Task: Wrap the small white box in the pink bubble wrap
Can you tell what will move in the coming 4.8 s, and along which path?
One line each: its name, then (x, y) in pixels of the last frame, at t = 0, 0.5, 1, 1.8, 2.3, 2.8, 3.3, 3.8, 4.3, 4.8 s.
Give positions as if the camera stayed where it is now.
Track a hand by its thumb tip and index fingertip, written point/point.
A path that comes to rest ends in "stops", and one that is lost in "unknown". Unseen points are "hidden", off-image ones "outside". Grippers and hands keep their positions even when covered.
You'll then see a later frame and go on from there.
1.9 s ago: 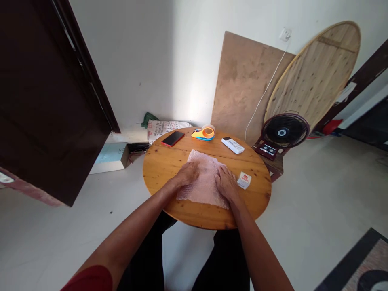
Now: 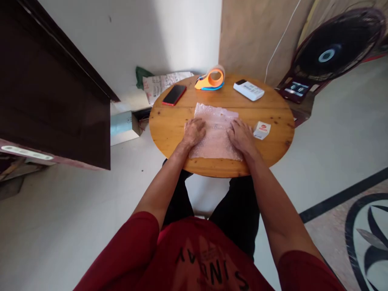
small white box with red logo: (262, 130) (262, 130) (262, 130) (262, 130) (262, 130) (255, 128) (248, 126) (210, 122) (224, 126) (218, 131)
left hand: (203, 129)/(205, 124) (204, 129)/(206, 124) (203, 128)/(205, 123) (204, 128)/(206, 123) (206, 129)/(208, 123) (230, 154)/(228, 134) (231, 155)/(229, 134) (231, 154)/(229, 132) (215, 143)/(215, 128) (214, 147)/(207, 124)
right hand: (229, 129)/(229, 123) (230, 129)/(231, 122) (229, 129)/(229, 123) (230, 128)/(230, 122) (232, 129)/(231, 121) (244, 130)/(243, 118) (247, 128)/(245, 119) (207, 120)/(208, 121) (223, 127)/(223, 121) (220, 136)/(220, 126)

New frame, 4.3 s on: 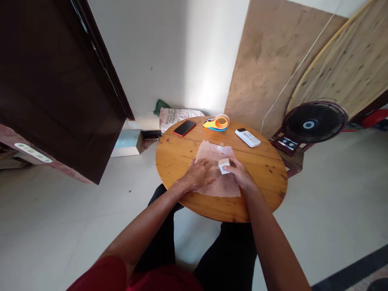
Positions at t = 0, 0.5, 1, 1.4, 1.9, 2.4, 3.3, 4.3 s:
pink bubble wrap sheet: (216, 170) (216, 170) (216, 170) (216, 170) (215, 176) (220, 165) stops
left hand: (214, 181)/(216, 166) (212, 184)/(209, 160) (209, 183)/(209, 161) (209, 183)/(210, 162) (204, 198)/(211, 188) (210, 174)/(213, 175) (218, 163)/(215, 164) (220, 165)/(217, 161)
right hand: (223, 167)/(224, 161) (220, 175)/(221, 165) (219, 175)/(220, 165) (219, 175)/(220, 165) (223, 169)/(222, 160) (241, 162)/(230, 160) (229, 165)/(229, 160) (230, 168)/(228, 163)

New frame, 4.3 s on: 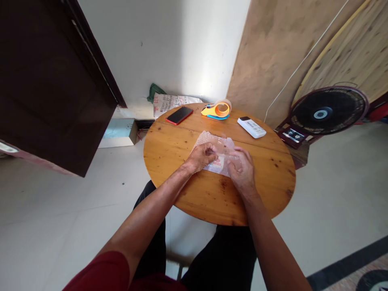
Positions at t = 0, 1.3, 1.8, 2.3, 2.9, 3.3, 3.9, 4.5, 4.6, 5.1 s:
left hand: (218, 157)/(216, 153) (198, 156)/(190, 148) (200, 159)/(195, 157) (207, 155)/(205, 156) (222, 162)/(217, 166) (218, 163)/(219, 166) (220, 164)/(219, 168) (222, 165)/(220, 168) (223, 165)/(220, 167) (221, 165)/(223, 164)
right hand: (230, 162)/(229, 156) (219, 165)/(216, 161) (220, 166)/(215, 160) (220, 167)/(214, 160) (222, 166)/(221, 154) (229, 164)/(222, 155) (235, 163)/(241, 152) (230, 159)/(232, 151) (228, 157)/(229, 151) (232, 158)/(228, 151)

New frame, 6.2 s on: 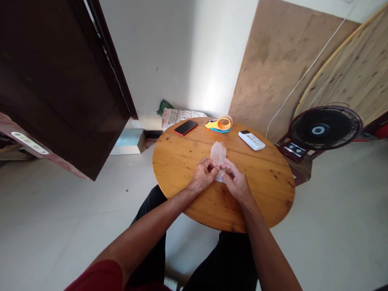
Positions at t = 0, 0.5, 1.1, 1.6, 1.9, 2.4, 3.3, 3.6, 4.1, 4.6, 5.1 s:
pink bubble wrap sheet: (219, 162) (219, 163) (220, 163) (222, 163) (223, 163) (223, 163) (226, 163) stops
left hand: (218, 168)/(217, 169) (216, 169)/(218, 168) (217, 170)/(220, 169) (218, 171)/(221, 171) (217, 171)/(221, 171) (223, 172)/(221, 171) (219, 172)/(221, 171) (218, 174)/(221, 171) (219, 174)/(222, 171) (219, 174)/(226, 165) (219, 174)/(227, 169)
right hand: (222, 173)/(223, 160) (223, 178)/(224, 166) (229, 173)/(229, 176) (224, 173)/(220, 173) (226, 173)/(223, 165) (222, 176)/(222, 162) (231, 163)/(226, 163) (236, 159)/(231, 158) (236, 158)/(231, 158) (233, 158)/(229, 156) (239, 156)/(241, 155)

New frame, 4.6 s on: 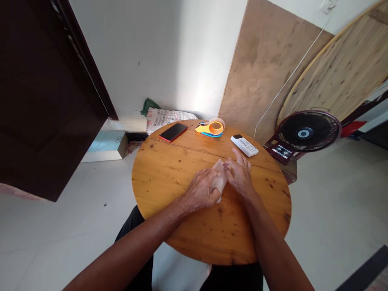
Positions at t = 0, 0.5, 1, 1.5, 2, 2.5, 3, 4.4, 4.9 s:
pink bubble wrap sheet: (219, 178) (221, 177) (221, 177) (220, 174) (219, 173) (218, 172) (220, 170) (217, 191) (212, 193)
left hand: (214, 190)/(221, 179) (214, 191)/(223, 183) (214, 191)/(223, 186) (215, 191)/(224, 186) (215, 190)/(225, 186) (220, 188)/(224, 184) (219, 187)/(224, 182) (211, 192)/(217, 184) (206, 196)/(216, 184)
right hand: (228, 168)/(224, 166) (234, 165)/(236, 163) (226, 166)/(226, 162) (226, 164)/(225, 161) (223, 164)/(224, 165) (221, 162)/(223, 164) (224, 161)/(226, 161) (221, 194)/(214, 188) (221, 201)/(213, 194)

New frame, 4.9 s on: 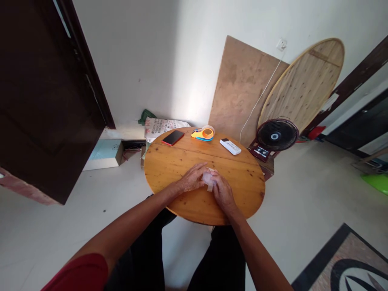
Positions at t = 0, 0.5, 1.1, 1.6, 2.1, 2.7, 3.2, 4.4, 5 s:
left hand: (204, 183)/(211, 173) (213, 181)/(212, 174) (212, 169)/(214, 168) (212, 170)/(211, 167) (212, 169)/(210, 168) (212, 168)/(210, 168) (208, 167)/(209, 170) stops
right hand: (215, 184)/(209, 179) (218, 179)/(213, 175) (214, 171)/(214, 163) (213, 171)/(215, 163) (214, 172)/(213, 165) (212, 174)/(210, 168) (210, 175)/(210, 166) (211, 175)/(210, 168) (210, 175)/(210, 170)

